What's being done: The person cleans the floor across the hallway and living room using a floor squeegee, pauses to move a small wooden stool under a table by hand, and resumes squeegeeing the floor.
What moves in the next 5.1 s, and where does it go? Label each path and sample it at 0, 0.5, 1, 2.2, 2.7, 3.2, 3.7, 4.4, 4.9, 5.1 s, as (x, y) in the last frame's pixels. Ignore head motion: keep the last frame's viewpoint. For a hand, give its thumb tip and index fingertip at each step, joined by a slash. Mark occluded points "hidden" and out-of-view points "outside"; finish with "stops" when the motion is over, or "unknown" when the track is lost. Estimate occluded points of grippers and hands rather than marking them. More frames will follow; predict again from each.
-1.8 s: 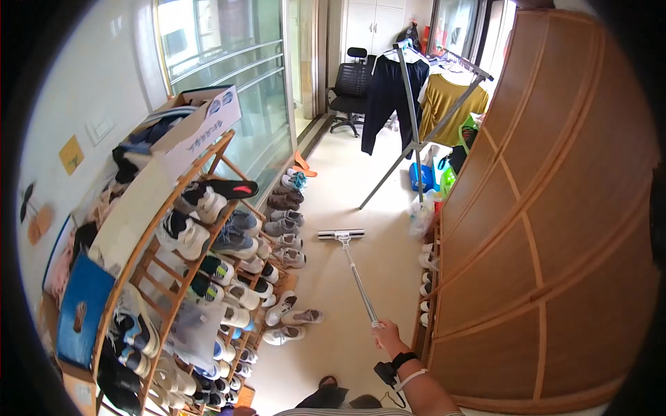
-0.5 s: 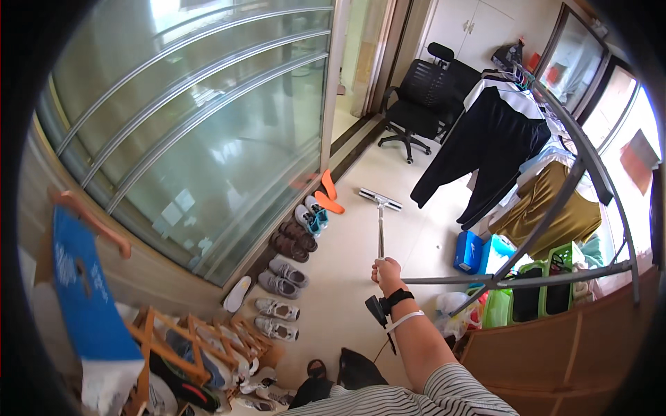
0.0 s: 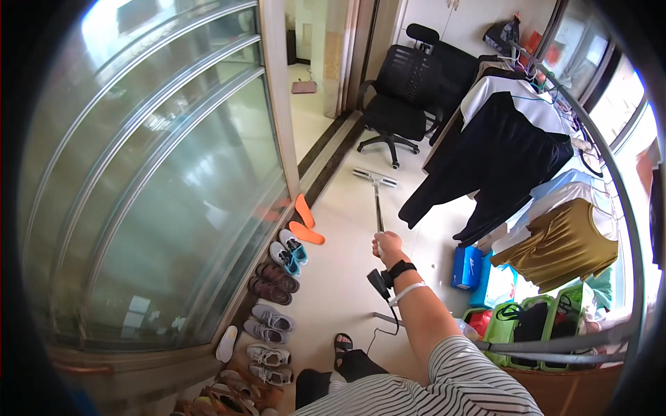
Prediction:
metal-handled sponge floor squeegee: (378, 208) (356, 160) (377, 124) (343, 80) (350, 115) (289, 86) (304, 104) (254, 96) (319, 123) (337, 128)
left hand: (273, 387)/(275, 386) (254, 287)/(252, 281) (377, 128)/(377, 118) (387, 88)/(387, 91) (350, 117)/(347, 123) (307, 124)/(308, 128) (294, 140)/(295, 143) (305, 145)/(308, 148) (320, 156)/(322, 161) (323, 162)/(324, 168)
right hand: (376, 235)/(380, 234) (324, 182)/(324, 187) (364, 146)/(362, 152) (371, 94)/(367, 100) (417, 130)/(412, 128) (326, 95)/(323, 94) (361, 107)/(354, 105) (285, 103)/(283, 102) (396, 105)/(394, 107) (416, 95)/(413, 96)

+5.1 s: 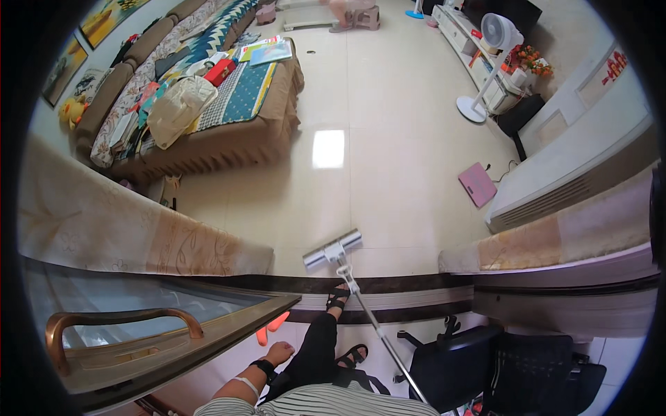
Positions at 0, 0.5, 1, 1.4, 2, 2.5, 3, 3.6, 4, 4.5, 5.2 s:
metal-handled sponge floor squeegee: (378, 329) (324, 239) (382, 354) (375, 314) (400, 210) (401, 374) (435, 265) (435, 258) (462, 158) (471, 114) (459, 80)
left hand: (293, 347)/(292, 348) (286, 330)/(286, 331) (302, 353)/(300, 353) (304, 323)/(303, 323) (284, 281)/(284, 284) (311, 302)/(308, 302) (307, 295)/(305, 296) (293, 250)/(293, 253) (294, 230)/(289, 235) (346, 173)/(342, 178) (354, 92)/(353, 96)
right hand: outside (376, 315)/(383, 312) outside (385, 413)/(391, 414) (417, 295)/(420, 301) outside (414, 361)/(414, 369) (425, 364)/(424, 368) (465, 222)/(464, 230) (478, 159)/(480, 159) (466, 111)/(467, 114)

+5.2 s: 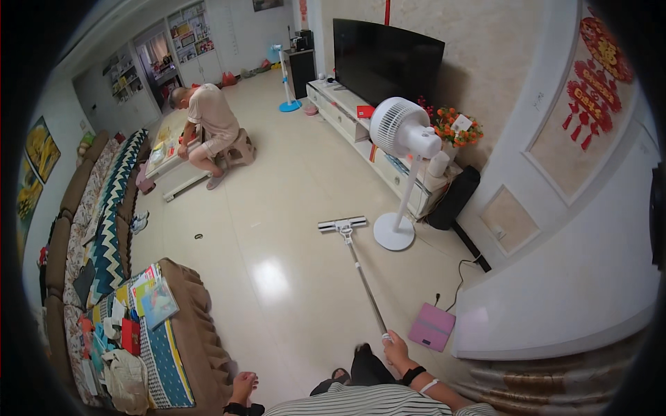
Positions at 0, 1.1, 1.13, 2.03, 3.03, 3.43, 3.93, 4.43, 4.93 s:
metal-handled sponge floor squeegee: (362, 277) (376, 228) (377, 230) (345, 205) (335, 221) (307, 196) (326, 231) (293, 209) (282, 222)
left hand: (254, 375)/(256, 377) (252, 317)/(255, 319) (250, 314)/(253, 317) (240, 308)/(243, 311) (242, 272)/(244, 276) (238, 276)/(240, 280) (236, 285)/(238, 289) (239, 298)/(241, 301) (245, 305)/(247, 309)
right hand: (385, 339)/(388, 329) (417, 281)/(419, 280) (420, 285)/(422, 284) (386, 258)/(390, 255) (390, 264)/(397, 262) (352, 232)/(360, 233) (402, 273)/(404, 271) (368, 214)/(368, 213) (358, 232)/(358, 230)

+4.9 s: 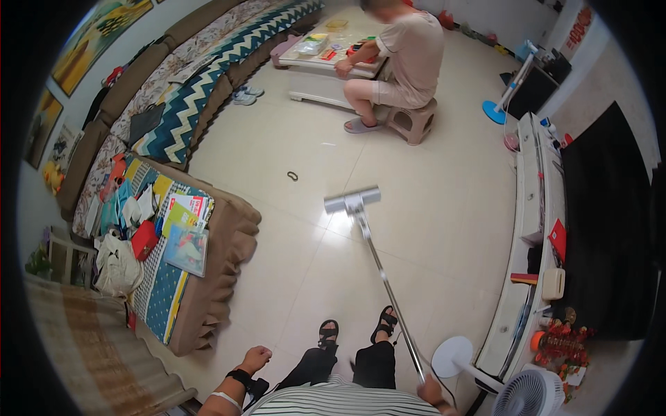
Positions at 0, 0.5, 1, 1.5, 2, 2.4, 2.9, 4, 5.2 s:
metal-handled sponge floor squeegee: (386, 283) (374, 262) (327, 221) (348, 248) (260, 163) (335, 211) (238, 159) (307, 209) (321, 198)
left hand: (271, 350)/(270, 352) (267, 356)/(268, 358) (266, 385)/(267, 386) (244, 359)/(246, 360) (249, 339)/(251, 340) (247, 299)/(250, 302) (216, 278)/(220, 282) (245, 279)/(249, 285) (231, 272)/(233, 275)
right hand: (423, 384)/(427, 378) (439, 349)/(440, 345) (378, 306)/(380, 291) (438, 327)/(441, 323) (312, 208)/(313, 205) (438, 252)/(440, 247) (296, 184)/(302, 177) (393, 244)/(403, 240) (405, 242)/(420, 245)

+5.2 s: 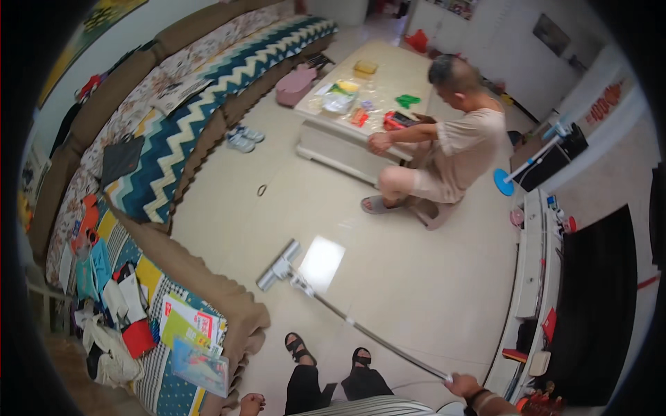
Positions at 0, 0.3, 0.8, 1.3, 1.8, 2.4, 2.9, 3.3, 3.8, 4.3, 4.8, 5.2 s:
metal-handled sponge floor squeegee: (352, 323) (375, 328) (387, 307) (393, 298) (427, 336) (450, 343) (502, 309) (476, 357) (572, 324) (577, 332) (553, 352) (556, 298)
left hand: (259, 396)/(261, 397) (288, 383)/(290, 384) (349, 328)/(355, 338) (389, 291)/(392, 295) (378, 340)/(376, 343) (318, 321)/(314, 322) (334, 327)/(331, 323) (418, 295)/(414, 294) (567, 334)/(573, 332) (607, 334)/(606, 330) (590, 330)/(588, 325) (600, 258)/(596, 258)
right hand: (442, 379)/(451, 376) (463, 380)/(471, 375) (481, 344)/(490, 336) (485, 350)/(493, 345) outside outside (482, 366)/(485, 363) outside (569, 346)/(572, 338) (550, 325)/(551, 325) (528, 354)/(529, 354) (535, 290)/(534, 290)

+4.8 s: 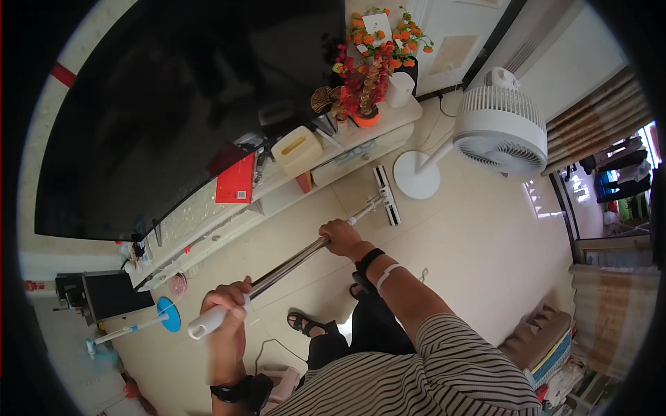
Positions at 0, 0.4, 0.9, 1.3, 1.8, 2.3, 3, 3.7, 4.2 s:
metal-handled sponge floor squeegee: (310, 250) (233, 298) (192, 323) (256, 265) (207, 298) (164, 334) (149, 336) (147, 371) (178, 357)
left hand: (240, 310)/(231, 309) (139, 352)/(148, 353) (100, 362)/(109, 366) (190, 308)/(188, 304) (148, 336)/(150, 338) (122, 374)/(125, 375) (120, 375)/(120, 373) (114, 402)/(115, 401) (134, 374)/(135, 372)
right hand: (324, 239)/(321, 237) (243, 295)/(243, 293) (203, 318)/(203, 316) (290, 249)/(290, 245) (237, 288)/(236, 284) (186, 331)/(185, 329) (171, 333)/(173, 330) (155, 376)/(157, 374) (194, 350)/(194, 348)

